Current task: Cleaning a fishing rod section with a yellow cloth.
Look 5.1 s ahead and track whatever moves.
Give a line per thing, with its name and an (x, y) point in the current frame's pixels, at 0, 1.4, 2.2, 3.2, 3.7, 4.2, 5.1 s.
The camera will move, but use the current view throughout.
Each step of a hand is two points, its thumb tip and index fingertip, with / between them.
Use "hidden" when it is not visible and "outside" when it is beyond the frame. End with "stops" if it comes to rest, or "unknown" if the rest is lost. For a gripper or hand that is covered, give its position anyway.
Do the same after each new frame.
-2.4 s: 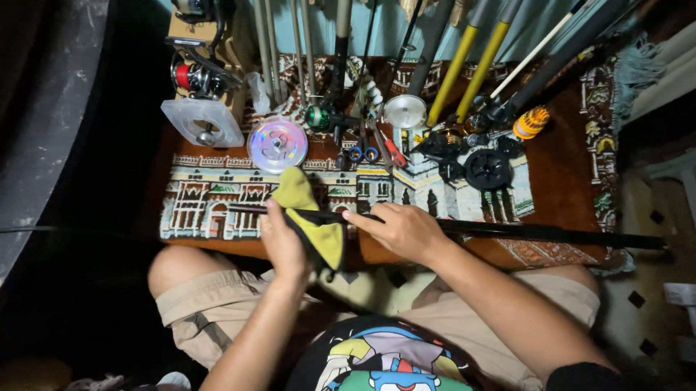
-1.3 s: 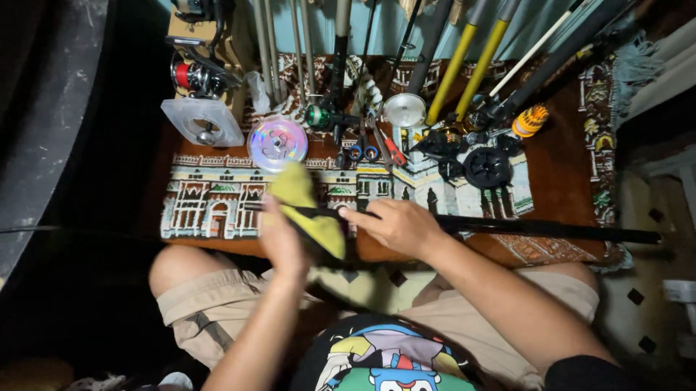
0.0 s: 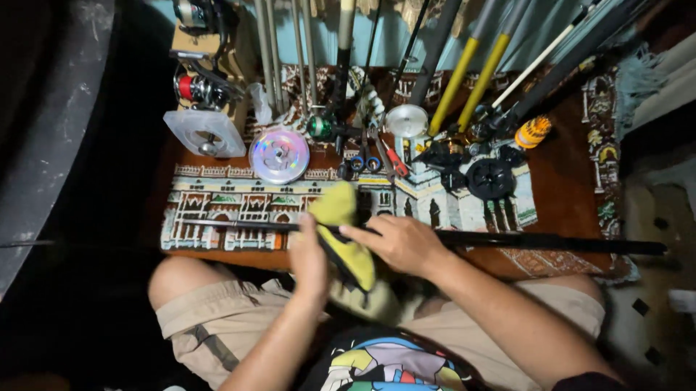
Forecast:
yellow cloth with black trim: (341, 232) (327, 231) (307, 226) (352, 243) (353, 242) (286, 214) (312, 230)
left hand: (303, 213)/(318, 221) (304, 212)/(305, 218) (281, 208)/(286, 210) (304, 211)/(329, 217) (325, 225)/(329, 211) (258, 196)/(262, 194) (272, 201)/(288, 204)
right hand: (366, 241)/(344, 231) (366, 238)/(345, 227) (371, 234)/(349, 223) (363, 238)/(341, 227) (358, 236)/(352, 222) (363, 227)/(346, 218) (362, 239)/(339, 231)

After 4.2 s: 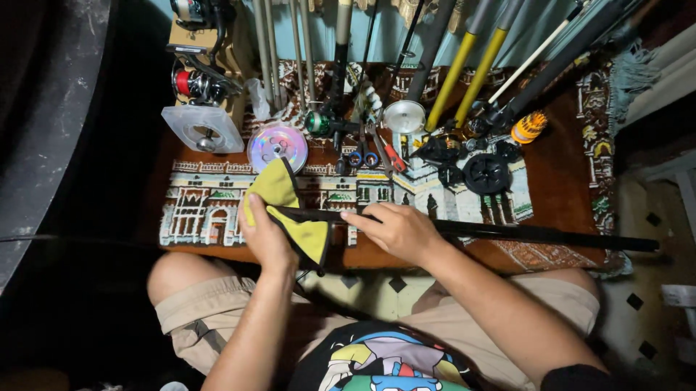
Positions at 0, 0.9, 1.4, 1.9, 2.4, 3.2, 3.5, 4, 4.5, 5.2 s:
yellow cloth with black trim: (286, 212) (312, 228) (277, 222) (307, 229) (328, 233) (326, 231) (330, 234) (333, 232) (285, 217) (303, 224)
black telescopic fishing rod: (465, 229) (453, 238) (460, 235) (460, 238) (458, 239) (458, 236) (456, 240) (463, 239) stops
left hand: (259, 193)/(263, 192) (272, 198)/(288, 202) (236, 199)/(255, 201) (269, 198)/(290, 203) (287, 200)/(306, 204) (284, 205)/(299, 208) (286, 207)/(300, 207) (292, 206)/(303, 198) (251, 196)/(269, 195) (265, 194)/(286, 200)
right hand: (363, 224)/(345, 215) (361, 237)/(339, 228) (372, 235)/(348, 227) (371, 234)/(343, 228) (368, 236)/(343, 229) (367, 235)/(339, 228) (363, 239)/(337, 230) (368, 237)/(341, 229) (375, 229)/(348, 223) (376, 235)/(346, 227)

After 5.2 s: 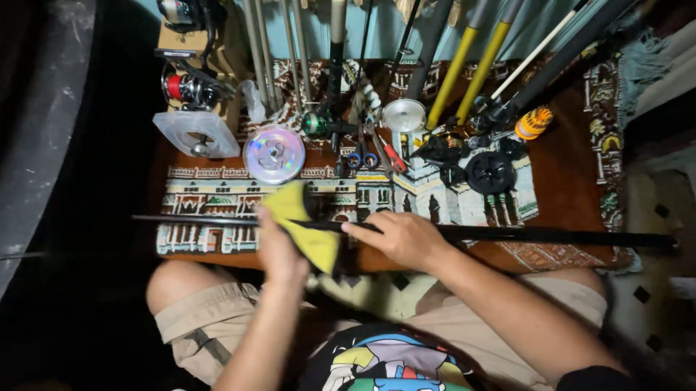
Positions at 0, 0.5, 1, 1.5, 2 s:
yellow cloth with black trim: (300, 226) (295, 222) (307, 230) (313, 235) (325, 235)
left hand: (261, 197)/(282, 202) (254, 200)/(274, 204) (267, 208)/(283, 208) (272, 215)/(283, 212) (286, 215)/(312, 208)

